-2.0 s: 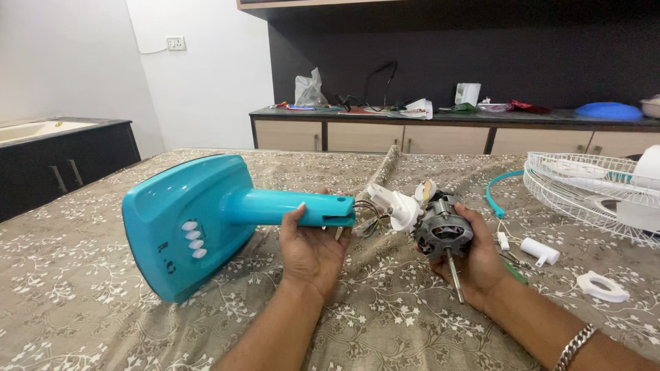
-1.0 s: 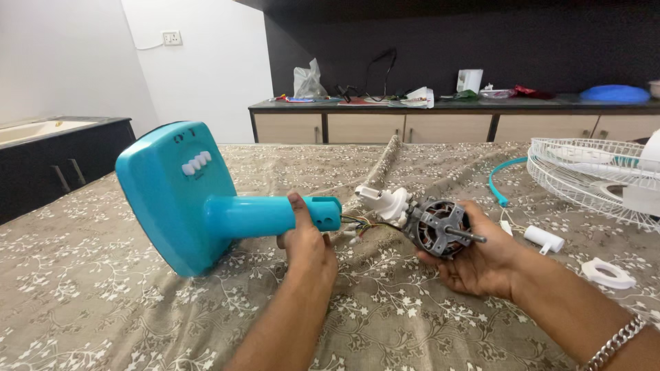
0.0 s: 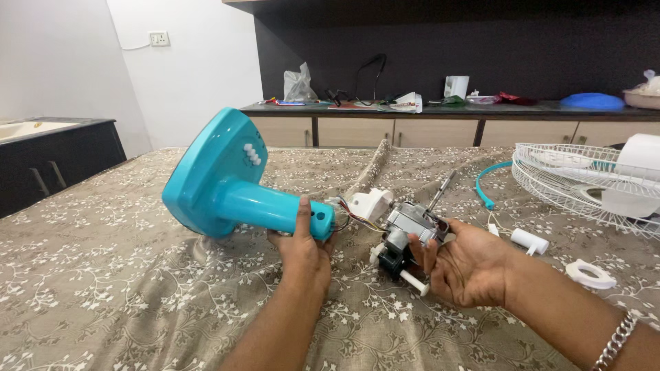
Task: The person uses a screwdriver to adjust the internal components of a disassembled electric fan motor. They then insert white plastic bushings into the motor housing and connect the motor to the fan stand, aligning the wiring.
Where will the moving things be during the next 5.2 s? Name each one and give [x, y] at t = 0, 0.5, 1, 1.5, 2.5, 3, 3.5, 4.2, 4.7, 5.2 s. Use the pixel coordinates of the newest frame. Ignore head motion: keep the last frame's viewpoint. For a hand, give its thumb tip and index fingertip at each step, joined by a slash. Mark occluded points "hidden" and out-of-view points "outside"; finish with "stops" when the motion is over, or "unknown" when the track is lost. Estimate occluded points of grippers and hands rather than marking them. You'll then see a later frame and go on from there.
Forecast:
teal fan stand: [232, 196] [249, 189] [246, 189] [246, 189] [224, 210] [214, 213] [206, 213] [209, 209] [212, 207] [217, 208]
fan motor with white bracket: [409, 233] [410, 237] [410, 236] [407, 238] [410, 247] [413, 256] [414, 265] [405, 276] [405, 275] [399, 281]
left hand: [305, 203]/[273, 216] [298, 199]/[282, 207] [300, 195]/[299, 202] [311, 201]/[317, 200] [320, 221]/[318, 217] [320, 222]/[319, 214] [330, 226]/[323, 210] [332, 233]/[323, 216] [332, 236]/[324, 222] [330, 233]/[328, 226]
right hand: [444, 219]/[419, 239] [450, 220]/[421, 272] [415, 199]/[434, 208] [366, 234]/[389, 221] [362, 231]/[375, 198] [361, 241]/[371, 195] [363, 245]/[372, 196] [357, 256]/[362, 195] [355, 258]/[357, 203] [352, 259]/[351, 208]

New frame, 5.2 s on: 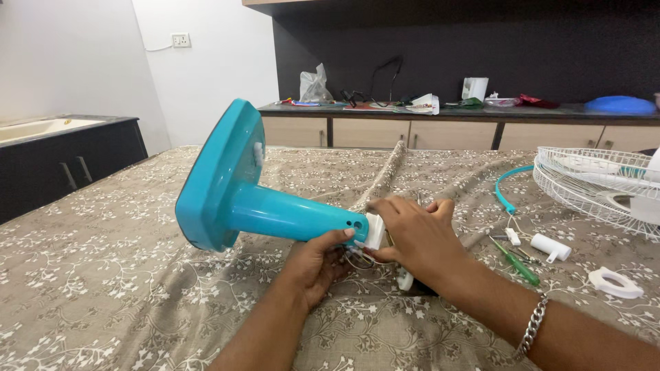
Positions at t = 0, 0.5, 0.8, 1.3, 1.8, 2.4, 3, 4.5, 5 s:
fan motor with white bracket: [417, 281] [425, 278] [423, 258] [423, 254] [425, 280] [427, 276] [431, 255] stops
right hand: [370, 258]/[370, 207] [370, 255]/[368, 245] [364, 282]/[380, 264] [368, 266]/[376, 256] [372, 256]/[382, 247] [391, 229]/[397, 223] [446, 193]/[435, 202] [527, 258]/[527, 254] [530, 241]/[531, 238]

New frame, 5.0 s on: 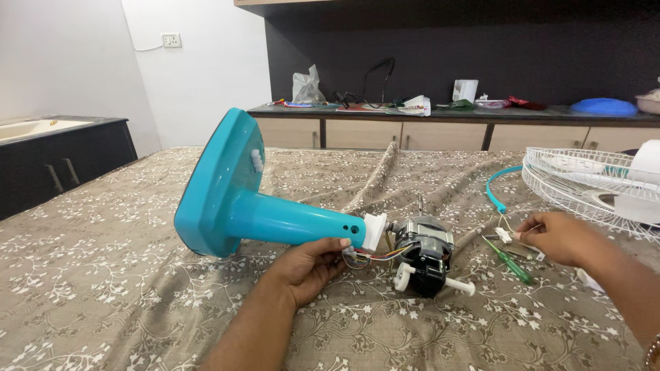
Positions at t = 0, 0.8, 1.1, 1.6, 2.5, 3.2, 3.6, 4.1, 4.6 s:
teal fan stand: [235, 211] [231, 210] [230, 209] [230, 209] [224, 213] [213, 214] stops
bolt with white wing knob: [503, 235] [499, 231] [499, 225] [420, 181] [389, 200] [392, 189] [344, 210] [344, 211] [350, 204]
left hand: [343, 242]/[342, 237] [342, 246]/[341, 234] [343, 247]/[341, 234] [343, 247]/[345, 235] [336, 242]/[343, 230] [331, 237]/[334, 224] [332, 238]/[336, 220] [331, 237]/[330, 221] [332, 233]/[329, 220]
right hand: [521, 240]/[522, 238] [495, 241]/[498, 226] [491, 234]/[499, 222] [420, 155]/[415, 182] [377, 209]/[388, 202] [387, 196]/[388, 186] [350, 218]/[349, 199] [353, 217]/[351, 203] [355, 204]/[356, 200]

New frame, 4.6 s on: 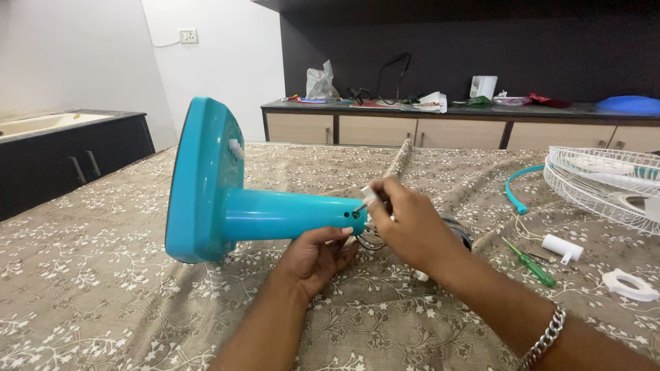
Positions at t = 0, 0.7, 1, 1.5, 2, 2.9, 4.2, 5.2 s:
teal fan stand: [225, 208] [214, 216] [221, 209] [230, 203] [234, 200] [238, 199] [230, 202] [237, 200]
fan motor with white bracket: [449, 242] [449, 242] [449, 242] [449, 242] [449, 242] hidden [443, 257] [447, 254]
bolt with white wing knob: [368, 198] [366, 229] [394, 195] [398, 180] [369, 214] [362, 225] [365, 213] [365, 213]
left hand: [345, 229]/[342, 216] [337, 224]/[335, 214] [344, 233]/[342, 218] [347, 236]/[344, 227] [347, 241]/[351, 228] [344, 240]/[347, 228] [339, 233]/[338, 227] [351, 233]/[348, 225]
right hand: [369, 200]/[370, 196] [362, 239]/[369, 218] [377, 204]/[388, 196] [391, 187]/[394, 189] [361, 224]/[364, 214] [346, 249]/[354, 218] [411, 253]/[422, 216] [427, 245]/[442, 215]

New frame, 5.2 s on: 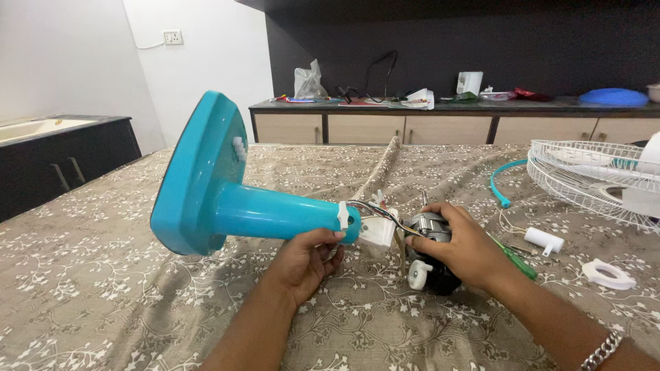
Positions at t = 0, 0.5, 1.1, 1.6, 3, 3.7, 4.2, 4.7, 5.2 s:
teal fan stand: [220, 204] [225, 215] [232, 203] [231, 208] [255, 206] [255, 208] [257, 209] [265, 206] [267, 203]
fan motor with white bracket: [430, 250] [432, 254] [436, 264] [436, 266] [438, 249] stops
small metal bolt: [519, 248] [519, 248] [519, 248] [519, 248] [519, 248] [519, 248] [519, 249] [512, 209] [416, 189]
left hand: [336, 233]/[333, 225] [337, 230]/[344, 222] [343, 237]/[349, 227] [345, 233]/[350, 226] [358, 232]/[369, 230] [359, 235]/[366, 231] [361, 235]/[362, 232] [359, 236]/[359, 234] [369, 249]/[368, 253]
right hand: [412, 242]/[426, 212] [402, 240]/[419, 207] [378, 206]/[385, 196] [382, 204]/[387, 193] [439, 189]/[439, 203] [516, 212]/[518, 209] [525, 256]/[533, 252] [511, 212]/[514, 217] [431, 192]/[422, 186]

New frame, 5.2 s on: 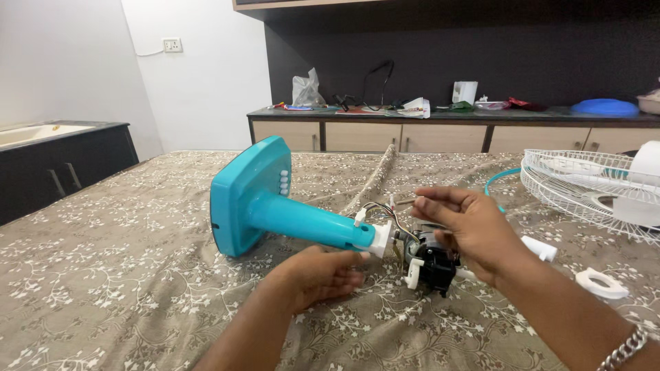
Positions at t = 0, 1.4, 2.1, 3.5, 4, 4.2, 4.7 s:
small metal bolt: [409, 202] [355, 257] [359, 260] [354, 261] [355, 262] [356, 261] [354, 251]
left hand: [364, 259]/[363, 263] [346, 259]/[352, 258] [354, 255]/[346, 266] [354, 254]/[355, 274] [355, 259]/[362, 269] [358, 260]/[365, 267] [351, 247]/[350, 261]
right hand: [425, 204]/[416, 198] [366, 264]/[356, 272] [375, 259]/[364, 281] [365, 268]/[366, 265] [365, 263]/[371, 264] [367, 261]/[373, 271] [347, 280]/[365, 259]

